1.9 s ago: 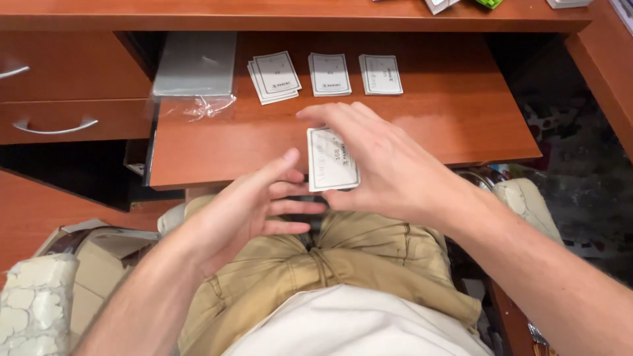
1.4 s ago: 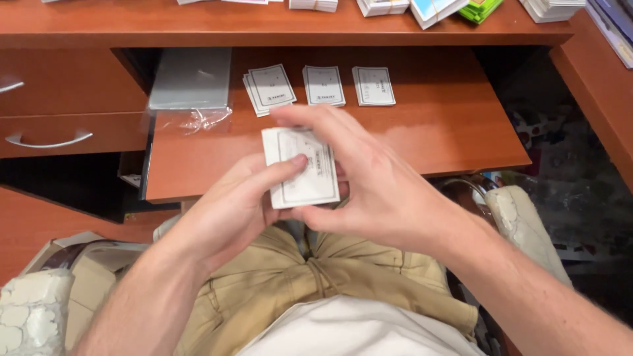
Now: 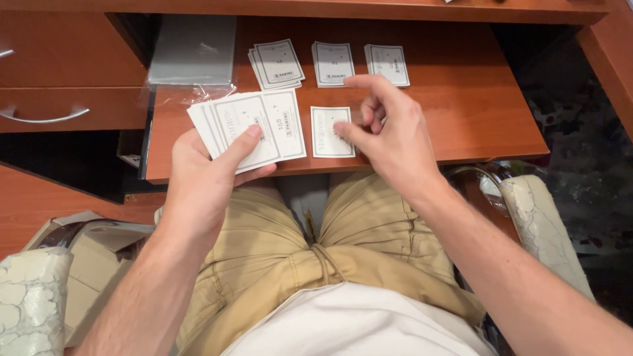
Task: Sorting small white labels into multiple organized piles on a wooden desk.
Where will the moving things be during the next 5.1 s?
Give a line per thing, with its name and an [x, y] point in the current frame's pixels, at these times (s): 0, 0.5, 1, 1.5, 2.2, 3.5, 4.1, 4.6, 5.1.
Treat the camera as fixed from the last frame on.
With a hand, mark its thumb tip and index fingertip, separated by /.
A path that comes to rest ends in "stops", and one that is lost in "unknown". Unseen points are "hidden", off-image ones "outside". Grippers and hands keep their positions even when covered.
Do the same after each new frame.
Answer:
stack of white labels: [237, 129] [212, 124] [217, 126] [232, 129] [211, 126] [200, 127] [230, 129] stops
white label 151: [286, 124] [287, 114] [286, 143] [286, 143] hidden hidden hidden hidden hidden
white label 160: hidden hidden hidden hidden hidden hidden [261, 123] [329, 107] [336, 132]
white label 175: hidden hidden hidden hidden hidden hidden hidden [251, 124] [277, 123]
left hand: [258, 128]/[261, 114] [227, 116]/[235, 101] [232, 114]/[248, 105] [243, 117]/[252, 111] [231, 111]/[223, 99] [222, 113]/[235, 104] [238, 117]/[254, 112] [239, 118]/[255, 110] [258, 125]/[261, 114]
right hand: [340, 124]/[345, 87] [295, 110]/[302, 78] [274, 106]/[282, 108] [331, 113]/[336, 94] [277, 127]/[282, 85] [271, 102]/[281, 113] [395, 111]/[399, 95] [335, 112]/[343, 92] [316, 106]/[318, 99]

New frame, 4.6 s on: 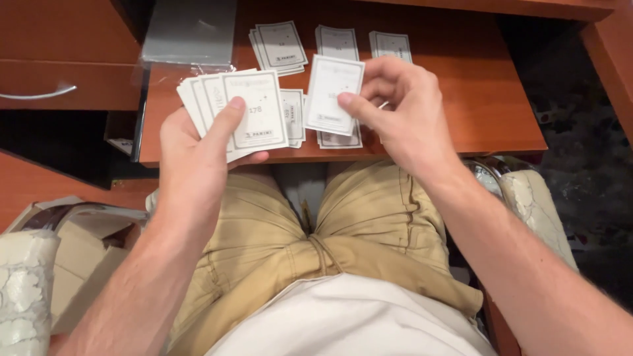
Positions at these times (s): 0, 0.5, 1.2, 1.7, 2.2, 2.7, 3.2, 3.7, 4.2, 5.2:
stack of white labels: [232, 114] [233, 114] [222, 132] [223, 121] [222, 122] [233, 127] [247, 124] [250, 130] [240, 129] [223, 118]
white label 160: [333, 95] [340, 121] [340, 121] [340, 121] hidden hidden hidden hidden hidden hidden
white label 175: [253, 110] [280, 110] [401, 118] hidden hidden hidden hidden hidden hidden hidden
left hand: [241, 102]/[257, 96] [260, 111]/[263, 100] [234, 122]/[232, 127] [252, 111]/[252, 105] [243, 106]/[247, 108] [249, 117]/[259, 119] [251, 109]/[261, 110] [258, 115]/[273, 106] [268, 120]/[265, 112] [222, 99]/[239, 103]
right hand: [339, 101]/[348, 80] [321, 94]/[323, 86] [411, 108]/[412, 87] [320, 93]/[320, 94] [334, 102]/[338, 80] [302, 111]/[314, 118] [403, 106]/[408, 85] [337, 94]/[343, 77] [269, 106]/[280, 112] [326, 87]/[336, 76]

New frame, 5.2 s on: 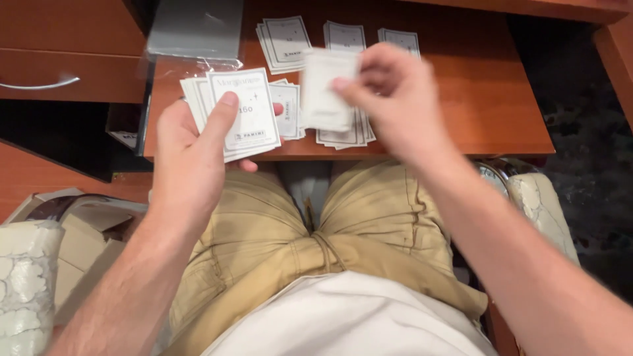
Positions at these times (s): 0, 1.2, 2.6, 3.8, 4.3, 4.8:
stack of white labels: [232, 114] [251, 122] [272, 125] [275, 127] stops
left hand: [232, 94]/[248, 98] [259, 105]/[255, 79] [279, 114]/[263, 74] [301, 124]/[273, 83] [274, 121]/[268, 82] [266, 119]/[263, 70]
right hand: [337, 84]/[347, 73] [339, 108]/[352, 77] [412, 84]/[418, 66] [360, 96]/[365, 89] [402, 103]/[416, 71] [344, 109]/[354, 107]

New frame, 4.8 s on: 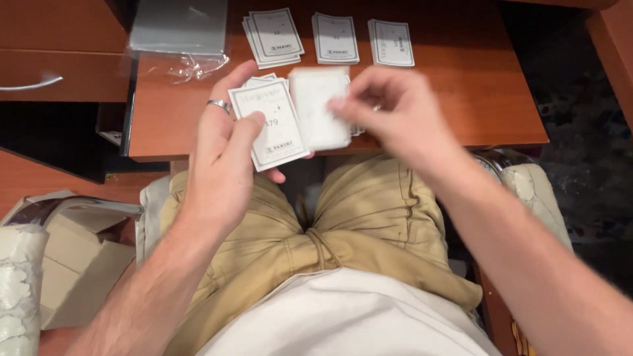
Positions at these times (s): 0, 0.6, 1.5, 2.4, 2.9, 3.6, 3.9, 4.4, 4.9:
pile of white labels topped by 150: [261, 80] [261, 80] [261, 80] [261, 80] [261, 80] [255, 111] [222, 116] [152, 116] [146, 113]
pile of white labels topped by 160: [337, 111] [337, 111] [337, 111] [337, 111] [337, 111] [334, 112] [299, 115] [241, 119] [214, 116]
pile of white labels in the 170s: [402, 123] [402, 123] [402, 123] [402, 123] [402, 123] [394, 113] [394, 129] [404, 133] [328, 125]
white label 179: [269, 124] [330, 109] hidden [353, 179] [432, 90] hidden hidden hidden hidden
left hand: [256, 116]/[252, 66] [331, 97]/[298, 27] [320, 205]/[319, 181] [335, 193]/[344, 177] [331, 140]/[331, 91] [348, 158]/[364, 110] [317, 169]/[334, 117] [269, 174]/[277, 114] [338, 95]/[355, 94]
right hand: [336, 104]/[346, 101] [361, 95]/[358, 98] [351, 212]/[338, 187] [353, 181]/[343, 170] [435, 87]/[428, 64] [385, 127]/[374, 89] [389, 170]/[371, 106] [413, 145]/[380, 108] [324, 169]/[333, 80]

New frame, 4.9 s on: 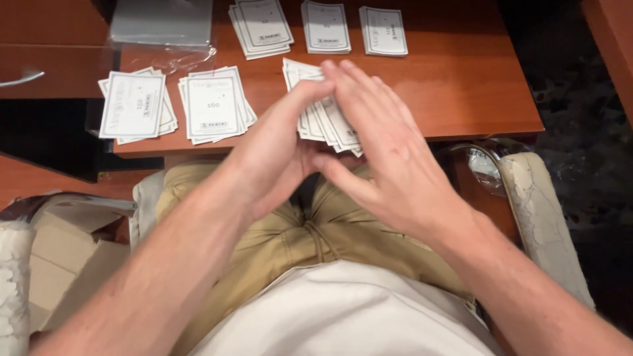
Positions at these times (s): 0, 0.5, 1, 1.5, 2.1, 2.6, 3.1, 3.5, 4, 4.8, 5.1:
pile of white labels in the 170s: [321, 107] [295, 95] [295, 95] [287, 98] [261, 77] [236, 60] [284, 84] [291, 86] [288, 87] [235, 60] [250, 83]
white label 179: hidden [367, 106] [487, 91] stops
white label 173: hidden hidden [321, 102] [363, 91] [356, 109] [356, 109] [356, 109] [356, 109] [356, 109] hidden hidden
white label 170: hidden hidden hidden [299, 92] [330, 75] [277, 105] stops
white label 177: hidden hidden hidden hidden [277, 76] [259, 60] [423, 87] [424, 102] stops
white label 171: hidden hidden hidden hidden hidden hidden hidden hidden [304, 95] [331, 87] [326, 98]
white label 176: hidden hidden hidden hidden hidden hidden hidden hidden hidden [250, 62] [258, 91]
left hand: [333, 81]/[350, 81] [336, 102]/[339, 84] [318, 90]/[254, 89] [298, 92]/[290, 92] [280, 71]/[260, 81] [252, 57]/[249, 53] [292, 72]/[274, 95] [302, 77]/[274, 98] [311, 90]/[289, 81] [241, 62]/[257, 60] [244, 84]/[230, 108]
right hand: [320, 158]/[327, 66] [377, 94]/[387, 99] [492, 90]/[516, 61] [364, 80]/[379, 74] [348, 67]/[356, 79] [306, 80]/[301, 55] [424, 82]/[425, 55] [430, 72]/[430, 52] [373, 82]/[380, 60] [339, 75]/[344, 47] [336, 93]/[338, 64]

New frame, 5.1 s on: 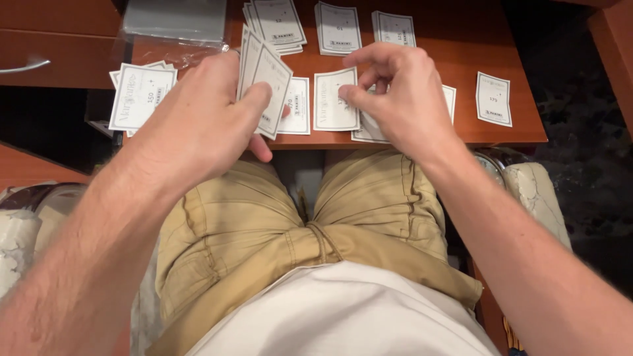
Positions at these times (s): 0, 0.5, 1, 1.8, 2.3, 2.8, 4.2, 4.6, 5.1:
pile of white labels in the 170s: [263, 82] [305, 89] [306, 84] [315, 86] [364, 100] [423, 88] hidden hidden hidden
white label 177: [447, 104] [447, 104] [447, 104] [447, 104] [447, 104] hidden [475, 102] [496, 107] [489, 104]
white label 176: [271, 91] [393, 82] [443, 120] [432, 113] [423, 107] [423, 107] [423, 107] [423, 107] [414, 112]
white numbered label: hidden hidden hidden hidden hidden [423, 88] [485, 158] [479, 144] [373, 134]
left hand: [255, 83]/[240, 106] [308, 91]/[323, 103] [303, 84]/[295, 97] [341, 100]/[318, 95] [362, 113]/[353, 100] [441, 110]/[420, 76] [451, 155]/[454, 168] [458, 152]/[454, 145] [365, 139]/[356, 164]
right hand: [343, 95]/[346, 66] [404, 69]/[411, 68] [436, 115]/[429, 95] [385, 89]/[389, 93] [501, 97]/[509, 78] [488, 81]/[490, 84] [483, 94]/[492, 77] [508, 93]/[523, 79] [408, 157]/[411, 113]

